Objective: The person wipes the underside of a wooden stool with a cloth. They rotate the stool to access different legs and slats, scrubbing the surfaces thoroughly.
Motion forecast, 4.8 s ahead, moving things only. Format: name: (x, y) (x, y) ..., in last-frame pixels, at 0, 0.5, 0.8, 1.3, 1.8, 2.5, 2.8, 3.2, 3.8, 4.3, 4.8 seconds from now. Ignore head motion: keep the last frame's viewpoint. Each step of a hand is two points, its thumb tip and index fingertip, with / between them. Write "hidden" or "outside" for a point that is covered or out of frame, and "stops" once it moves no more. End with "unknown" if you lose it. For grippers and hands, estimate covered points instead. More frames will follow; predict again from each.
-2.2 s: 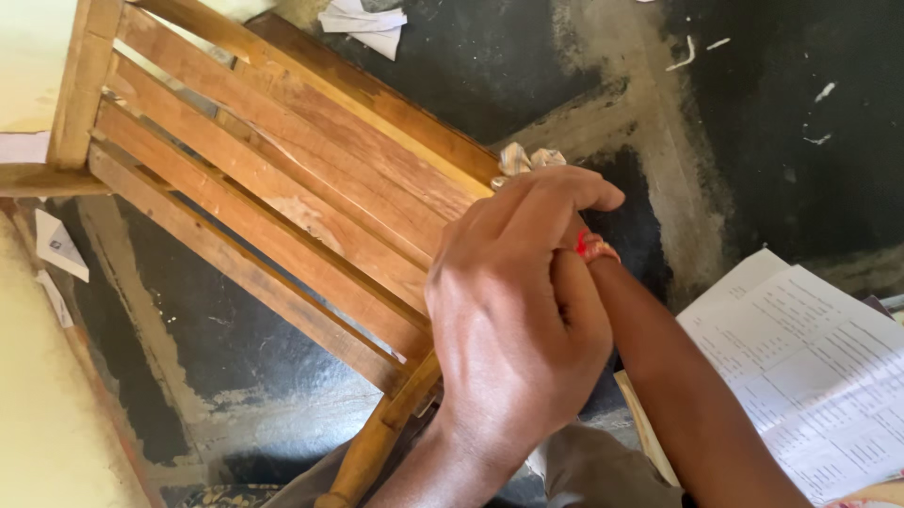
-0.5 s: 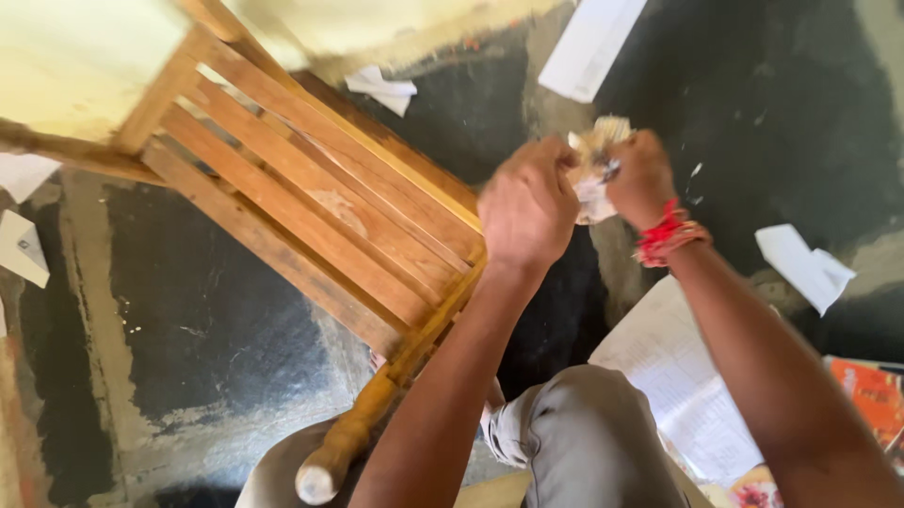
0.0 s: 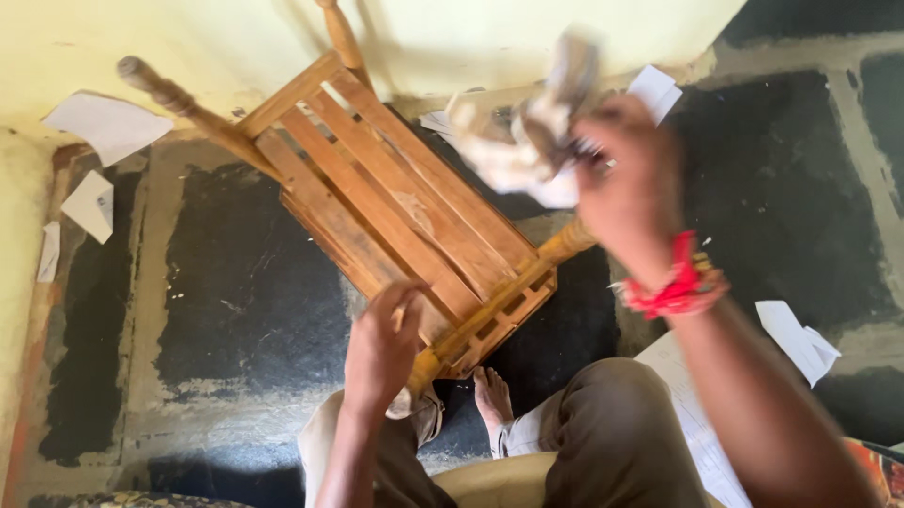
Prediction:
wooden slatted stool: (400, 212) (380, 200) (372, 204) (386, 203) (414, 207) (452, 215) (443, 221) (442, 219) (433, 201) (432, 193) (425, 231)
striped cloth: (525, 130) (541, 244) stops
left hand: (415, 306)/(421, 291) (427, 313)/(425, 302) (403, 284)/(412, 281) (395, 276)/(401, 268) (397, 279)/(402, 270) (406, 274)/(413, 266) (425, 275)/(428, 268) (413, 275)/(413, 268) (252, 162)/(232, 141) (258, 146)/(239, 118) (228, 235)/(206, 208)
right hand: (580, 163)/(573, 134) (468, 331)/(463, 324) (389, 401)/(401, 328) (426, 379)/(403, 350) (521, 371)/(504, 340) (636, 347)/(633, 321) (615, 323)/(638, 328) (634, 319)/(652, 323) (629, 310)/(639, 316) (623, 311)/(629, 311) (687, 312)/(686, 309)

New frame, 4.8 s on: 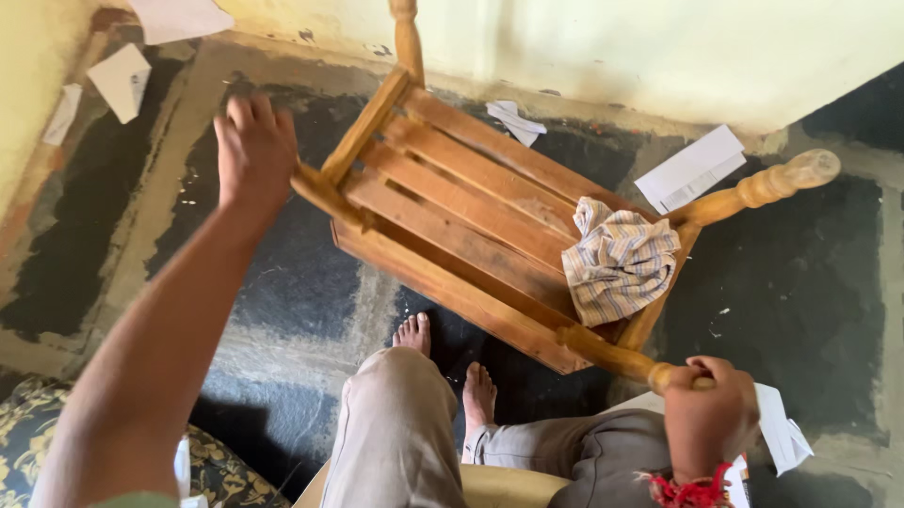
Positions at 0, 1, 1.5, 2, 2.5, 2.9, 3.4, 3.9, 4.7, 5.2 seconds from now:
wooden slatted stool: (487, 226) (493, 266) (494, 258) (487, 245) (482, 242) (488, 242) (483, 241) (483, 240) (487, 236) (488, 244)
striped cloth: (619, 261) (619, 261) (619, 261) (606, 253) (595, 291) (552, 290) (607, 284) (551, 262) (457, 262) (600, 223)
left hand: (272, 158)/(263, 123) (348, 257)/(320, 265) (528, 304)/(518, 300) (546, 309)/(528, 301) (540, 308)/(522, 299) (522, 297)/(514, 289) (525, 299)/(521, 292) (524, 281)/(518, 281) (533, 284)/(523, 281) (543, 293)/(530, 288)
right hand: (693, 369)/(692, 367) (726, 367)/(724, 364) (727, 366)/(735, 358) (605, 276)/(616, 223) (582, 291)/(582, 289) (583, 282)/(583, 283) (556, 290)/(599, 262) (513, 308)/(520, 276) (465, 312)/(466, 278) (624, 245)/(626, 214)

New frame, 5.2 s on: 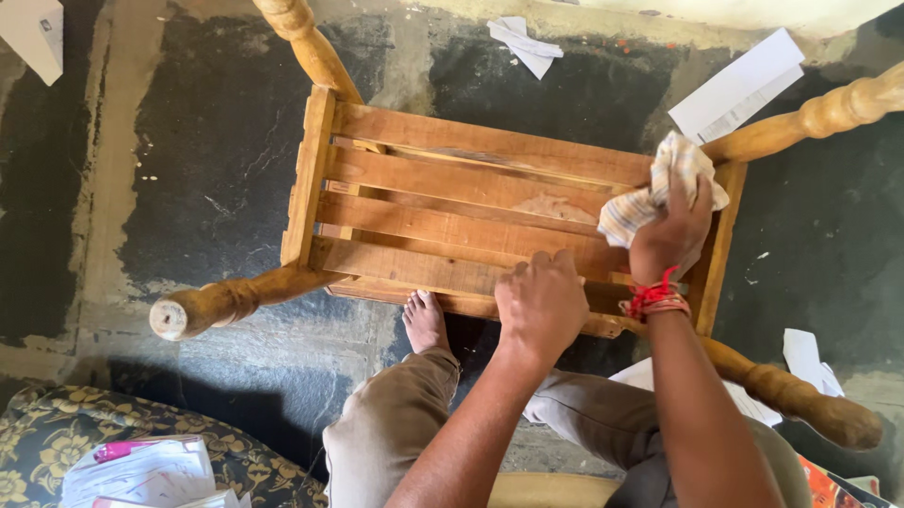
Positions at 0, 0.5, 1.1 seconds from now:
striped cloth: (658, 195) (626, 229) (529, 240)
right hand: (670, 203)/(677, 165) (662, 229)/(675, 208) (506, 272)/(494, 248)

